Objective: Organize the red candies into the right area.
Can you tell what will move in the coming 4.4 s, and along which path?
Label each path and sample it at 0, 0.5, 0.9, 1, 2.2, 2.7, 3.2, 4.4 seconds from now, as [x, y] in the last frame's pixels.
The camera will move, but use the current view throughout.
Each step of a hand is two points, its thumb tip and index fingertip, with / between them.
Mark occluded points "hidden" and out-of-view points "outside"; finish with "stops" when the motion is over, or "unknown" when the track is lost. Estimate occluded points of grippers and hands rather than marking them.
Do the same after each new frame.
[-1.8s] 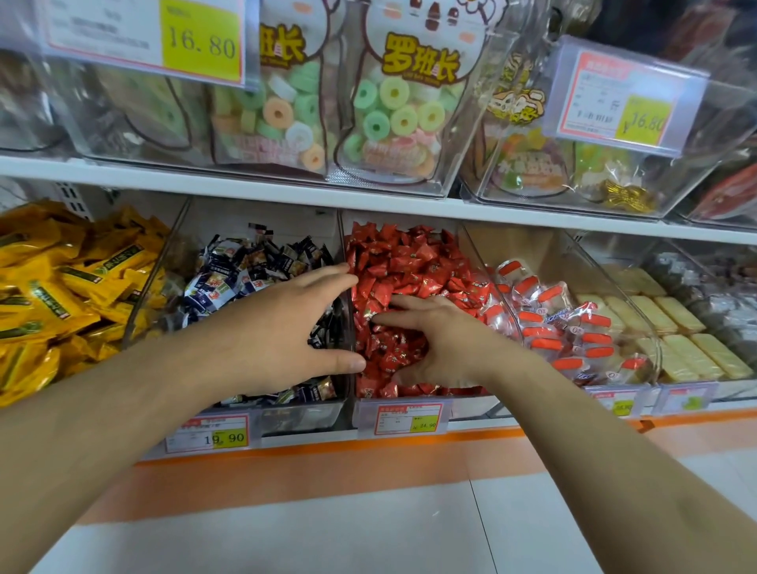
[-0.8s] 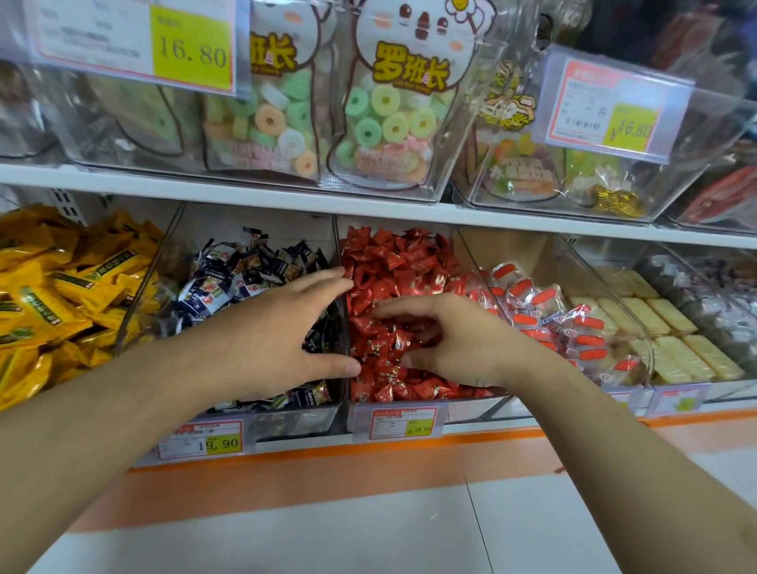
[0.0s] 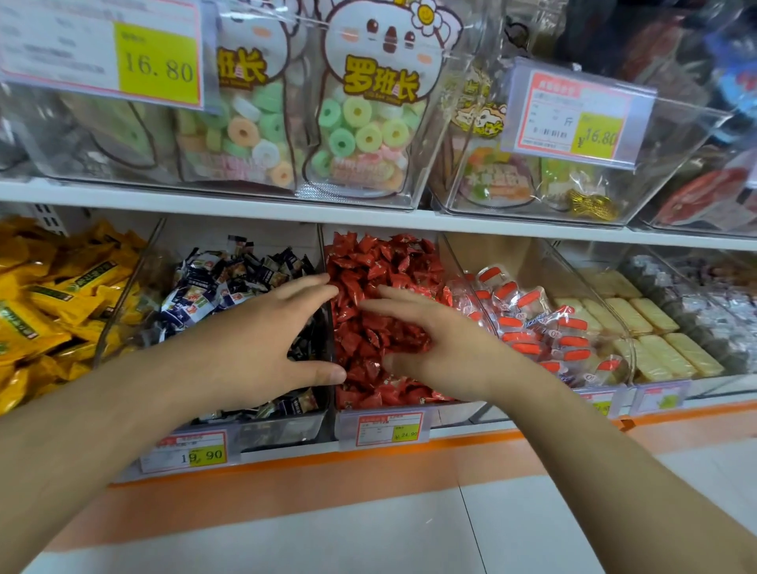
red wrapped candies: [378, 314] [378, 314] [396, 305] [402, 310] [402, 320] [398, 326] [398, 300] [401, 329]
left hand: [351, 374]/[343, 276] [419, 355]/[430, 288] [443, 387]/[453, 348] [427, 382]/[436, 347] [418, 377]/[422, 364] [395, 348]/[407, 340] [455, 395]/[465, 362] [415, 339]/[434, 335]
right hand: [383, 362]/[361, 296] [483, 334]/[470, 294] [488, 337]/[476, 296] stops

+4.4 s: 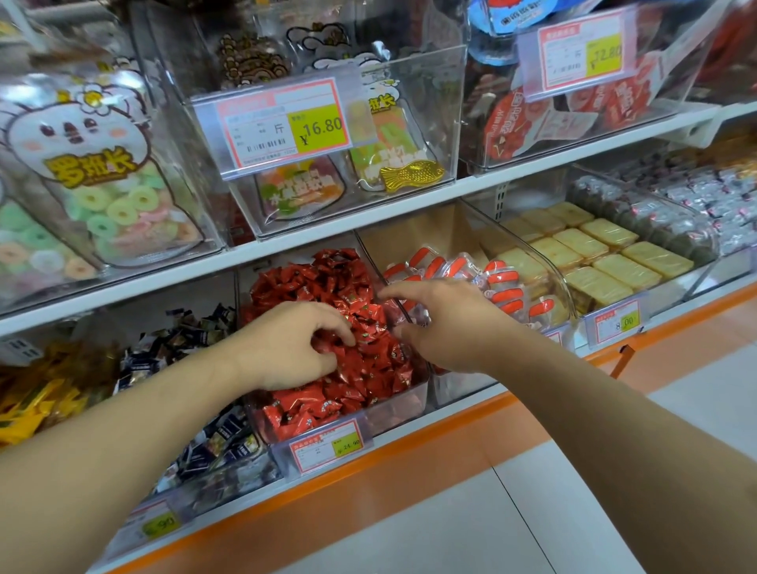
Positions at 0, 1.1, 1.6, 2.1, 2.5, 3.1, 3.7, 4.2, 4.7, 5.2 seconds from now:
red wrapped candies: [337, 343] [340, 350] [337, 351] [341, 355] [338, 342] [340, 359] [337, 351] stops
dark blue wrapped candy: hidden hidden hidden hidden [334, 270] [334, 270] [334, 270] [333, 278] [300, 284] [187, 335]
left hand: [339, 351]/[357, 341] [339, 361]/[343, 350] [359, 308]/[371, 301] [354, 342]/[360, 321] [349, 357]/[364, 344] [352, 334]/[353, 300] [351, 346]/[363, 307] [340, 287]/[339, 264] [300, 276]/[301, 269] [202, 332]/[207, 319]
right hand: [394, 323]/[377, 286] [395, 323]/[376, 288] [393, 324]/[373, 291] [394, 323]/[373, 295] [393, 324]/[374, 292] [400, 321]/[372, 293] [402, 322]/[370, 298] [407, 323]/[373, 296] [395, 324]/[370, 303] [388, 328]/[360, 292]

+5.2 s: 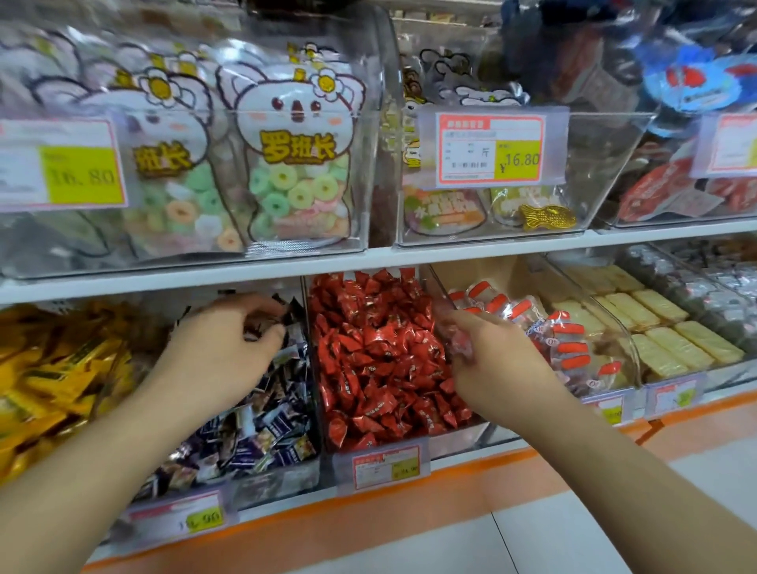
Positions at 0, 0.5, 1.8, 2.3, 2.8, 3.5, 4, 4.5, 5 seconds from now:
red wrapped candies: [381, 359] [383, 368] [400, 363] [394, 370] [386, 375] stops
left hand: [283, 322]/[288, 310] [426, 315]/[416, 281] [449, 384]/[453, 337] [408, 300]/[426, 291] [410, 348]/[417, 332] [412, 341]/[423, 317] [428, 332]/[430, 323] [428, 359]/[425, 333] [425, 317]/[424, 279]
right hand: [466, 357]/[438, 314] [471, 351]/[445, 321] [476, 356]/[448, 340] [475, 354]/[450, 338] [477, 358]/[451, 341] [473, 357]/[449, 344] [474, 357]/[447, 338] [476, 355]/[447, 339] [479, 356]/[447, 330]

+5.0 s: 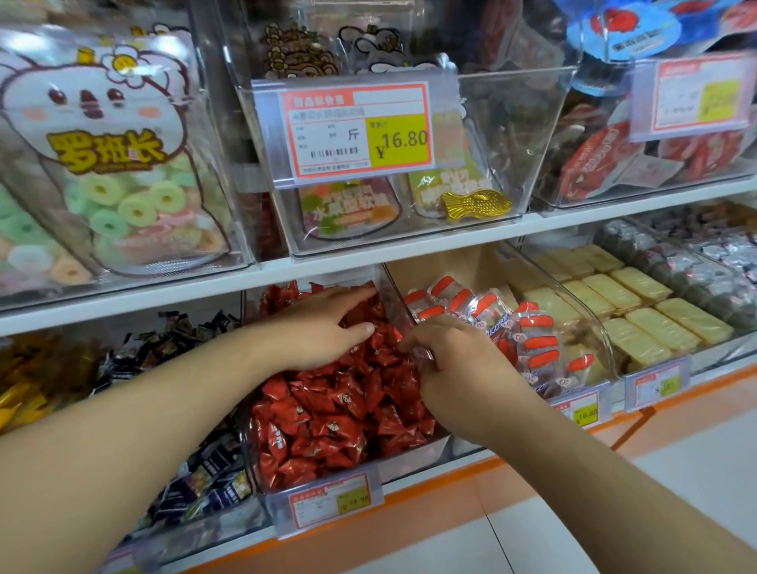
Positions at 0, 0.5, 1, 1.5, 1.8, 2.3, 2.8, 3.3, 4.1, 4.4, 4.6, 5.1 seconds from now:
left hand: [376, 324]/[376, 282] [382, 364]/[388, 331] [382, 371]/[381, 338] [389, 350]/[394, 308] [386, 339]/[377, 289] [382, 348]/[381, 303] [346, 356]/[364, 338] [371, 339]/[377, 299] [339, 313]/[340, 286] [344, 308]/[328, 280] [345, 325]/[360, 292] [368, 357]/[362, 309]

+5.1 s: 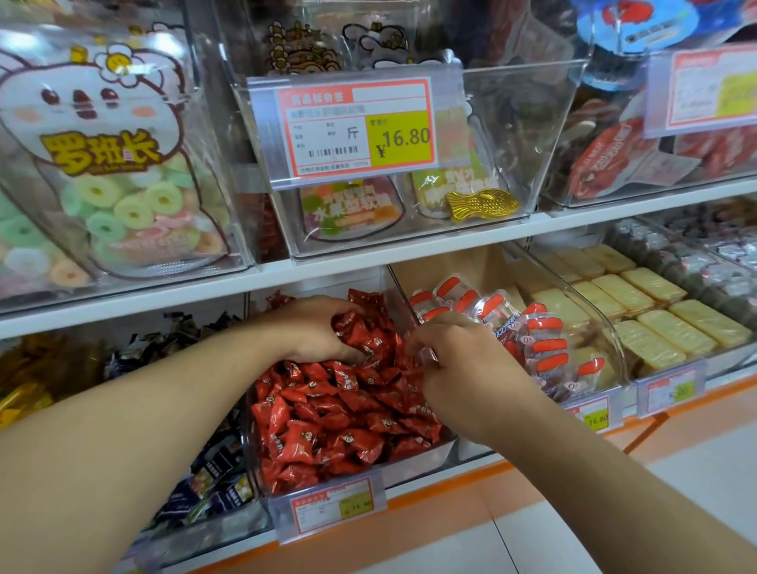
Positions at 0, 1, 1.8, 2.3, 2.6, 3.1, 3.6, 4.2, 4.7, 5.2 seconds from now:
red wrapped candies: [343, 393] [340, 387] [344, 393] [346, 389] [345, 395] [327, 394] [340, 394] [351, 396] [358, 392] [365, 389]
left hand: [372, 359]/[366, 310] [343, 306]/[346, 280] [373, 336]/[354, 297] [385, 359]/[384, 322] [378, 321]/[374, 290] [275, 334]/[274, 290] [256, 345]/[253, 291] [261, 347]/[260, 292] stops
right hand: [434, 365]/[403, 345] [432, 364]/[402, 344] [430, 363]/[405, 348] [439, 368]/[403, 349] [425, 358]/[401, 348] [337, 313]/[340, 291] [286, 363]/[308, 343] [291, 356]/[281, 314] [311, 358]/[308, 328] [335, 324]/[347, 295]

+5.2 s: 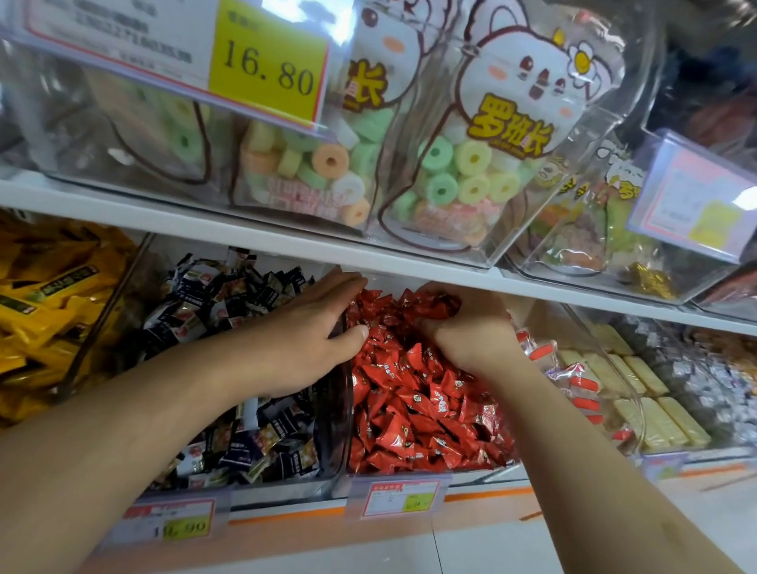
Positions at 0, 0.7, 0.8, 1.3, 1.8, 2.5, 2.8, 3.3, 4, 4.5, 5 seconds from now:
red wrapped candies: [420, 391] [413, 389] [412, 388] [404, 395] [407, 392] [398, 396] [408, 394] [410, 390] [420, 380] [411, 391] [403, 377]
left hand: [372, 327]/[372, 269] [373, 329]/[371, 270] [375, 330]/[371, 268] [377, 356]/[390, 289] [373, 357]/[371, 285] [370, 361]/[367, 282] [370, 361]/[368, 282] [368, 363]/[370, 283] [373, 362]/[371, 287] [374, 358]/[375, 287] [367, 355]/[364, 285]
right hand: [412, 320]/[425, 296] [405, 317]/[423, 313] [404, 318]/[417, 304] [363, 320]/[353, 287] [388, 339]/[383, 323] [341, 342]/[338, 317] [370, 345]/[369, 334] [386, 333]/[380, 322] [370, 432]/[356, 359] [384, 326]/[386, 284] [370, 424]/[367, 334]

